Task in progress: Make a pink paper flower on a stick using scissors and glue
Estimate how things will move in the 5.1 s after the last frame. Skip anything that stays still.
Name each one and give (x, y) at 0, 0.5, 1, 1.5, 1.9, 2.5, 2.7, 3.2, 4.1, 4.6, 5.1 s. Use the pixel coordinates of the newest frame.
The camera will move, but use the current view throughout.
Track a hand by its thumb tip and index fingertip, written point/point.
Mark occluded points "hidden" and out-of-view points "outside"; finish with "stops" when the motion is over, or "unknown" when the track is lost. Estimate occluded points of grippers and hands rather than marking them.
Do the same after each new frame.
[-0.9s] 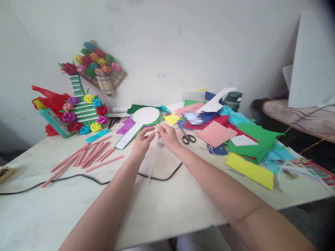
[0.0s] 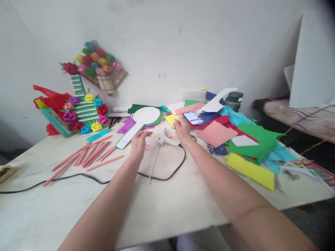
long pink paper roll: (105, 162) (105, 162) (105, 162) (105, 162) (105, 162) (105, 162) (108, 166) (110, 162) (132, 144) stops
short pink paper roll: (148, 146) (148, 146) (148, 146) (148, 146) (148, 146) (148, 146) (148, 146) (140, 148) (139, 142) (139, 144) (140, 141)
left hand: (148, 132)/(150, 136) (141, 129)/(143, 135) (134, 130)/(133, 128) (135, 127)/(136, 135) (130, 130)/(133, 132) (111, 153)/(110, 150) (110, 163)/(114, 156) (114, 161)/(118, 155) (133, 141)/(133, 137) (135, 139)/(132, 138) (137, 138)/(137, 135)
right hand: (175, 119)/(176, 125) (180, 121)/(187, 131) (167, 129)/(170, 133) (153, 141)/(151, 139) (149, 145)/(146, 138) (144, 150)/(145, 142) (144, 151)/(145, 143) (146, 149)/(143, 148) (143, 147)/(140, 146) (136, 148)/(137, 149) (138, 144)/(140, 148)

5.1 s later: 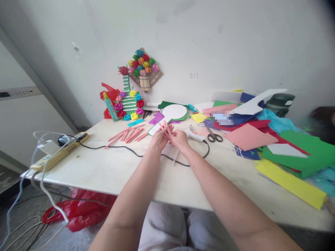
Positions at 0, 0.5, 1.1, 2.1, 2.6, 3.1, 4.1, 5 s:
long pink paper roll: (165, 131) hidden hidden (147, 149) (147, 149) (147, 149) (150, 140) (168, 128)
short pink paper roll: (169, 130) (170, 127) (169, 127) (171, 124) (174, 126) (171, 125) (181, 120) (171, 130)
pink paper roll: hidden hidden (133, 132) (165, 122) (168, 126) (169, 125) (180, 120) (170, 128)
left hand: (167, 127)/(167, 124) (150, 126)/(149, 125) (145, 134)/(140, 132) (166, 119)/(164, 123) (171, 125)/(169, 126) unknown
right hand: (167, 132)/(168, 136) (172, 132)/(172, 132) (171, 133)/(171, 133) (172, 130)/(171, 132) (172, 130)/(170, 132) (170, 131)/(169, 133) (180, 125)/(179, 126) (171, 133)/(170, 136)

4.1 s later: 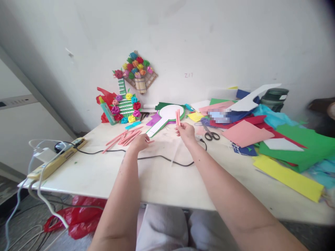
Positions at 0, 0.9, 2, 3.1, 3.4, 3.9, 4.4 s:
long pink paper roll: (148, 142) (164, 129) (163, 132) hidden hidden hidden hidden
short pink paper roll: (178, 120) (168, 131) (168, 132) (166, 140) hidden hidden hidden
pink paper roll: (176, 121) (166, 129) (166, 131) (159, 127) (168, 129) (173, 129) (173, 130)
left hand: (150, 144)/(149, 141) (167, 128)/(167, 130) (167, 130)/(165, 132) (162, 124)/(161, 125) (172, 128)/(171, 127) (175, 127)/(178, 129) (176, 127)/(177, 131)
right hand: (177, 125)/(176, 126) (168, 134)/(167, 137) (168, 134)/(168, 137) (172, 133)/(173, 136) (185, 126)/(185, 127) (211, 134)/(214, 132) unknown

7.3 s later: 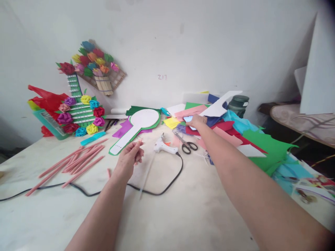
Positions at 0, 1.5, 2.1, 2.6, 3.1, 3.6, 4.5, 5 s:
black-handled scissors: (186, 144) (178, 139) (159, 148) (158, 152) (157, 145) (156, 145) (160, 141) (161, 141)
pink paper roll: (139, 145) (138, 147) (138, 150) (138, 150) (144, 154) (147, 154) (145, 153) (143, 151)
left hand: (142, 143)/(143, 145) (140, 146)/(143, 146) (140, 148)/(142, 148) (141, 149)/(142, 148) (143, 156)/(145, 155) (144, 153)/(144, 163) (149, 155)/(147, 152) (147, 152)/(146, 149)
right hand: (187, 124)/(194, 119) (171, 143)/(177, 146) (155, 152)/(158, 155) (154, 162)/(155, 156) (153, 159)/(154, 147) (148, 160)/(153, 143) (154, 153)/(158, 140) (158, 154)/(161, 141)

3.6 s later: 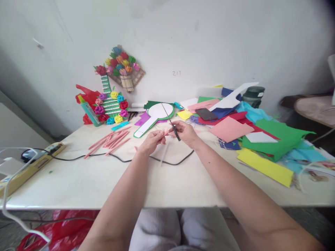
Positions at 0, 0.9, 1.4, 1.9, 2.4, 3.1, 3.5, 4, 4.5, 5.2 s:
black-handled scissors: (173, 126) (176, 124) (176, 125) (176, 133) (175, 136) (174, 136) (174, 136) (175, 136) (175, 134) (175, 133)
left hand: (164, 131)/(164, 140) (168, 134)/(166, 132) (166, 132)/(165, 130) (163, 134)/(163, 132) (165, 135)/(163, 136) (166, 136)/(164, 137) (165, 137)/(164, 138) (164, 136)/(164, 137) (163, 137)/(163, 135) (164, 136)/(164, 134)
right hand: (168, 135)/(170, 125) (172, 132)/(174, 124) (174, 135)/(176, 125) (176, 142)/(174, 135) (175, 145)/(173, 138) (174, 145)/(173, 140) (173, 145)/(173, 141) (174, 145)/(173, 140) (173, 143)/(172, 138) (173, 142)/(172, 136)

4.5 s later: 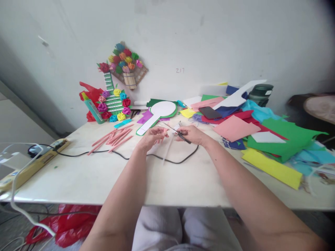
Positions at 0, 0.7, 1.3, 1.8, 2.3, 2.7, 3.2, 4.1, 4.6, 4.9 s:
pink paper roll: (164, 132) (164, 131) (161, 132) (157, 131) (164, 133) (166, 132) (165, 133) (163, 133) (165, 132) (158, 131)
left hand: (166, 135)/(166, 133) (166, 134)/(167, 132) (164, 131)/(162, 131) (158, 129)/(157, 126) (161, 130)/(160, 124) (165, 129)/(163, 128) (165, 129)/(162, 129) (162, 127)/(163, 129) (164, 128)/(165, 130) (157, 125)/(158, 126)
right hand: (175, 141)/(175, 136) (176, 140)/(175, 134) (175, 137)/(176, 135) (174, 137)/(176, 136) (171, 136)/(172, 131) (168, 137)/(171, 129) (170, 137)/(172, 129) (171, 137)/(171, 128) (170, 134)/(173, 127) (171, 132)/(174, 135)

